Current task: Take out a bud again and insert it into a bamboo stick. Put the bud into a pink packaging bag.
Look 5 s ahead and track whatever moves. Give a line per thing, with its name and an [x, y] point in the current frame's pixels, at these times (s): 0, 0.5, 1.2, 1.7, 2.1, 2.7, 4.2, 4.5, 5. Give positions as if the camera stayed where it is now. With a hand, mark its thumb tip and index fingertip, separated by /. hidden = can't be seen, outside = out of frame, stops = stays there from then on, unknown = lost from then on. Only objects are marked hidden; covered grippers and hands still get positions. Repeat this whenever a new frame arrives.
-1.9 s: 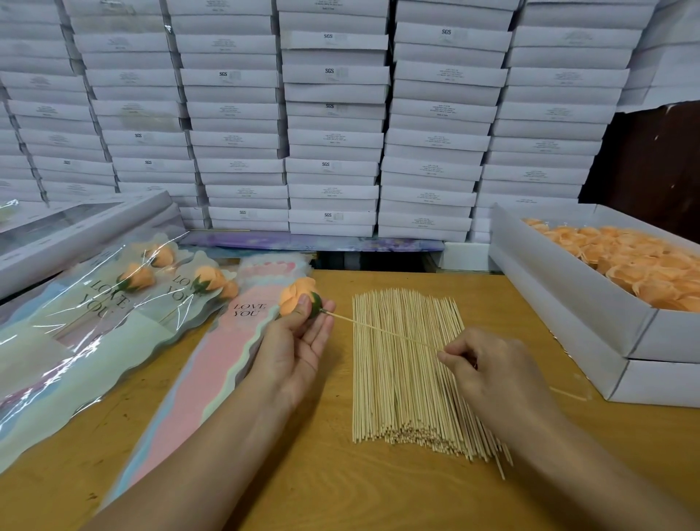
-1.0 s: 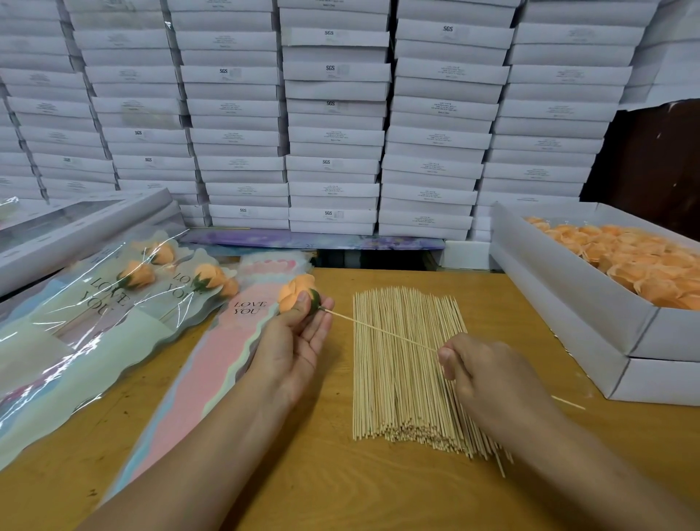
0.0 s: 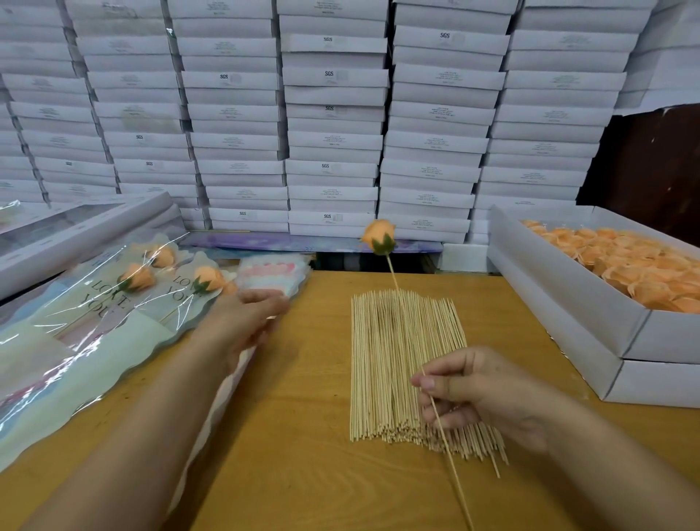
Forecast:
orange rose bud: [380, 237] [393, 226] [390, 227] [389, 226] [392, 224] [392, 225] [408, 217] [433, 206] [403, 218]
bamboo stick: [425, 383] [430, 377] [430, 377] [430, 378] [433, 375] [434, 374] [436, 366] [443, 352] [437, 366]
pink LOVE YOU packaging bag: [260, 282] [202, 377] [212, 384] [212, 385] [197, 380] [186, 374] [312, 381] [367, 404] [391, 409]
left hand: [290, 304]/[284, 299] [240, 332]/[207, 330] [258, 326]/[243, 338] [258, 319]/[240, 337] [233, 336]/[199, 347] [207, 326]/[200, 332] [309, 346]/[316, 334] [359, 375]/[365, 365] [394, 357]/[394, 352]
right hand: [415, 390]/[408, 390] [421, 379]/[413, 379] [422, 380]/[413, 378] [420, 378]/[410, 373] [422, 376]/[412, 373] [421, 373]/[411, 371] [427, 368]/[415, 362] [436, 354]/[423, 344] [427, 362]/[413, 360]

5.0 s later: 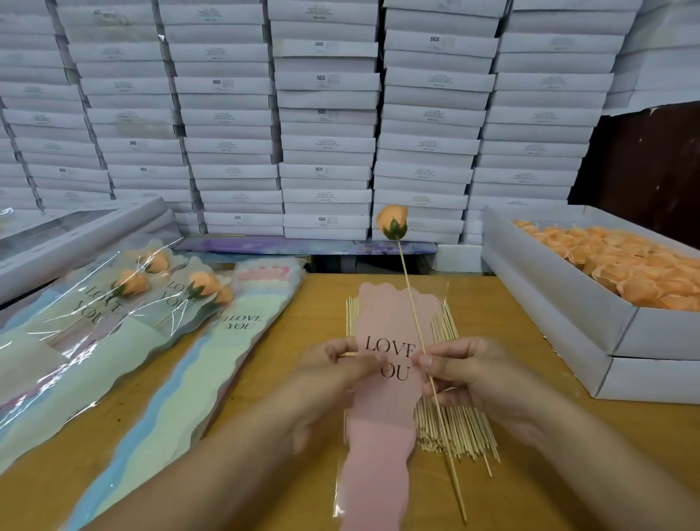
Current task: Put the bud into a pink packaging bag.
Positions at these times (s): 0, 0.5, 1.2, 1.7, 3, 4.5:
orange rose bud: [393, 221] [402, 221] [398, 219] [400, 217] [429, 135] [420, 181]
bamboo stick: [428, 367] [426, 367] [421, 368] [422, 366] [419, 270] [407, 316]
pink LOVE YOU packaging bag: [383, 411] [373, 427] [375, 436] [370, 436] [368, 450] [378, 451]
left hand: [386, 359]/[386, 354] [390, 360]/[388, 357] [388, 378]/[386, 369] [396, 383]/[382, 371] [394, 400]/[386, 385] [406, 402]/[377, 403]
right hand: [417, 363]/[404, 361] [413, 362]/[406, 361] [410, 365]/[401, 359] [414, 367]/[405, 362] [414, 240]/[411, 238] [400, 248]/[398, 249]

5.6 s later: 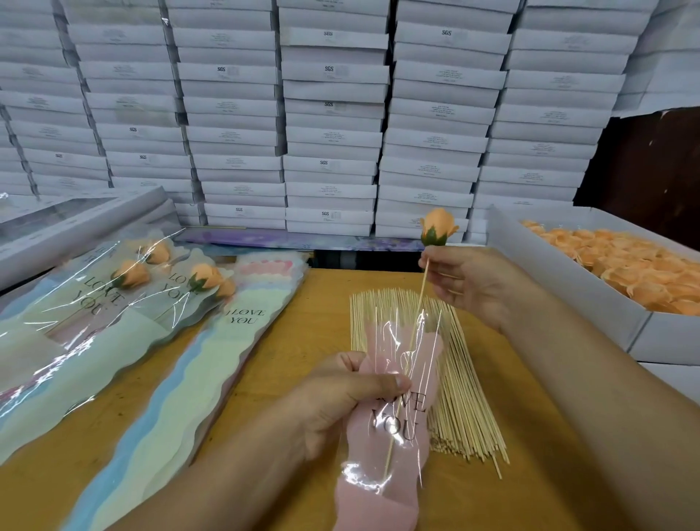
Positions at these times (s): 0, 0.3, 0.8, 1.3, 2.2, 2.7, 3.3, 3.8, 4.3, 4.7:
orange rose bud: [437, 227] [417, 255] [405, 273] [412, 283] [388, 334] [378, 333] [378, 341] [379, 350] [379, 358] [377, 357]
bamboo stick: [410, 356] [396, 380] [393, 393] [396, 410] [387, 449] [369, 444] [369, 448] [371, 454] [369, 458] [366, 459]
pink LOVE YOU packaging bag: [386, 452] [382, 451] [379, 448] [382, 452] [376, 460] [361, 455] [360, 457] [364, 459] [361, 462] [358, 461]
left hand: [412, 395]/[398, 386] [406, 388]/[397, 381] [405, 383]/[396, 378] [405, 393]/[401, 389] [394, 392]/[394, 375] [378, 347]/[372, 353] [378, 346]/[376, 353] [379, 346]/[374, 347] stops
right hand: [421, 250]/[418, 254] [402, 283]/[401, 282] [394, 299]/[395, 300] [413, 269]/[403, 265] [383, 310]/[371, 315] [383, 298]/[368, 309] [378, 304]/[367, 306] [377, 286]/[367, 291] [372, 289]/[365, 296] [367, 294]/[363, 299]

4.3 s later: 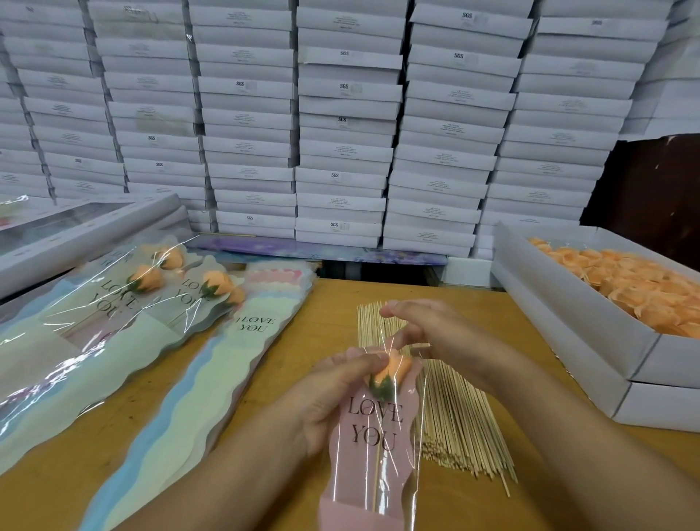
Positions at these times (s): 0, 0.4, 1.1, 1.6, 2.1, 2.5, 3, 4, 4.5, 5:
orange rose bud: [389, 370] [388, 369] [377, 360] [384, 358] [395, 335] [443, 312] [432, 315] [416, 283] [269, 231] [196, 282]
bamboo stick: [378, 471] [376, 471] [383, 467] [388, 463] [397, 439] [427, 393] [418, 396] [408, 358] hidden hidden
pink LOVE YOU packaging bag: [370, 474] [367, 474] [374, 458] [384, 456] [395, 435] [420, 415] [415, 416] [401, 401] [172, 355] [104, 389]
left hand: [392, 365]/[389, 362] [390, 362]/[389, 359] [382, 347]/[373, 349] [395, 348]/[386, 350] [402, 359]/[389, 355] [426, 421]/[427, 412] [429, 433]/[433, 419] [407, 406]/[410, 385] [221, 316]/[218, 305] [150, 358]/[139, 347]
right hand: [384, 302]/[377, 309] [379, 306]/[374, 311] [370, 402]/[364, 396] [378, 400]/[368, 395] [386, 394]/[380, 389] [424, 360]/[426, 361] [416, 361]/[411, 361] [439, 322]/[414, 332] [462, 335]/[437, 334] [452, 341]/[431, 337]

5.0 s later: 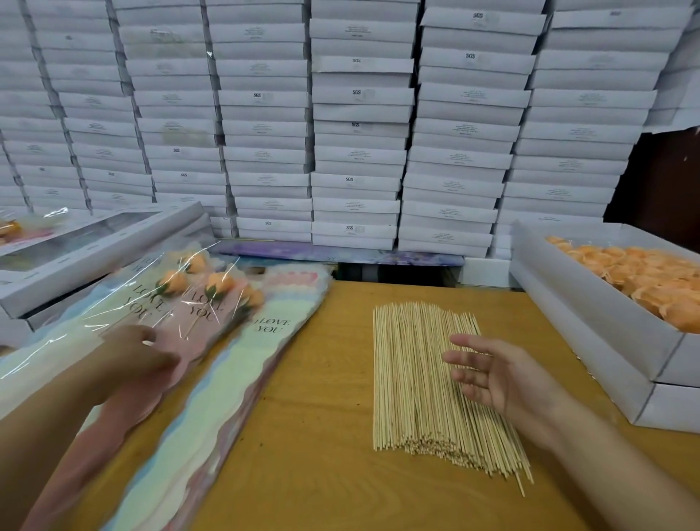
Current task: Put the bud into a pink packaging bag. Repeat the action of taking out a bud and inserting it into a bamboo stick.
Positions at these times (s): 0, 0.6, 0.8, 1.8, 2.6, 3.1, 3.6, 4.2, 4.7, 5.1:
pink LOVE YOU packaging bag: [137, 383] [139, 360] [144, 352] stops
orange rose bud: hidden hidden hidden hidden hidden hidden [645, 296] [629, 248] [454, 347] [411, 369]
left hand: [177, 357]/[166, 346] [162, 347]/[140, 317] [170, 339]/[155, 317] [359, 376]/[358, 361] [357, 378]/[358, 357] [355, 376]/[358, 357] [355, 375]/[358, 356] [355, 375]/[360, 355] [416, 372]/[407, 346] [422, 395]/[424, 370]
right hand: [464, 341]/[444, 337] [464, 342]/[444, 338] [463, 341]/[447, 337] [514, 307]/[499, 294] [635, 295]/[640, 293] [648, 305]/[649, 315] [651, 297]/[661, 314] [639, 247]/[646, 259] [456, 343]/[454, 347] [416, 371]/[411, 366]

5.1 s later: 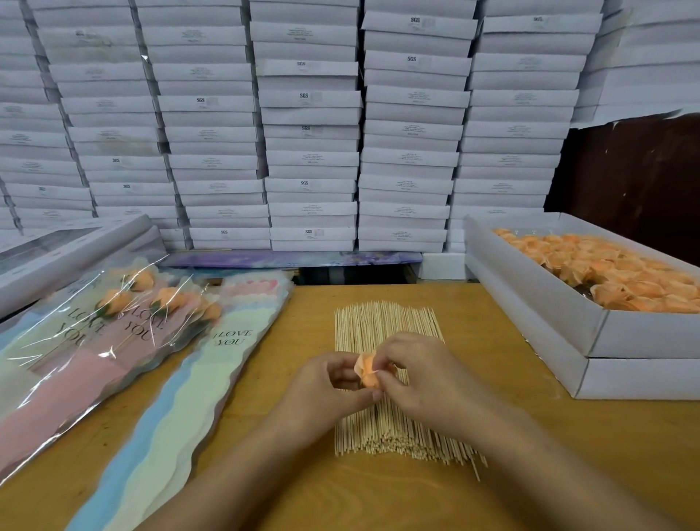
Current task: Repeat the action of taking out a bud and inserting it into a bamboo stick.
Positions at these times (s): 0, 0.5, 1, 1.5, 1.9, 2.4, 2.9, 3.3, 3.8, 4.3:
orange rose bud: [367, 370] [368, 369] [348, 351] [344, 349] [344, 350] [344, 351] [344, 351] [343, 349] [327, 328] [311, 305]
bamboo stick: hidden hidden hidden hidden hidden hidden [414, 375] [413, 366] [428, 361] [428, 370]
left hand: [380, 395]/[381, 369] [382, 394]/[379, 390] [362, 368]/[357, 360] [360, 364]/[347, 361] [359, 365]/[350, 364] [360, 366]/[346, 363] [359, 367]/[349, 365] [357, 365]/[347, 363] [340, 343]/[338, 342] [323, 309]/[326, 314]
right hand: [372, 371]/[367, 366] [372, 372]/[366, 369] [416, 358]/[411, 355] [395, 368]/[423, 385] [394, 371]/[422, 382] [403, 377]/[428, 381] [407, 372]/[431, 377] [408, 368]/[427, 375] [429, 374]/[425, 376] [429, 380]/[423, 386]

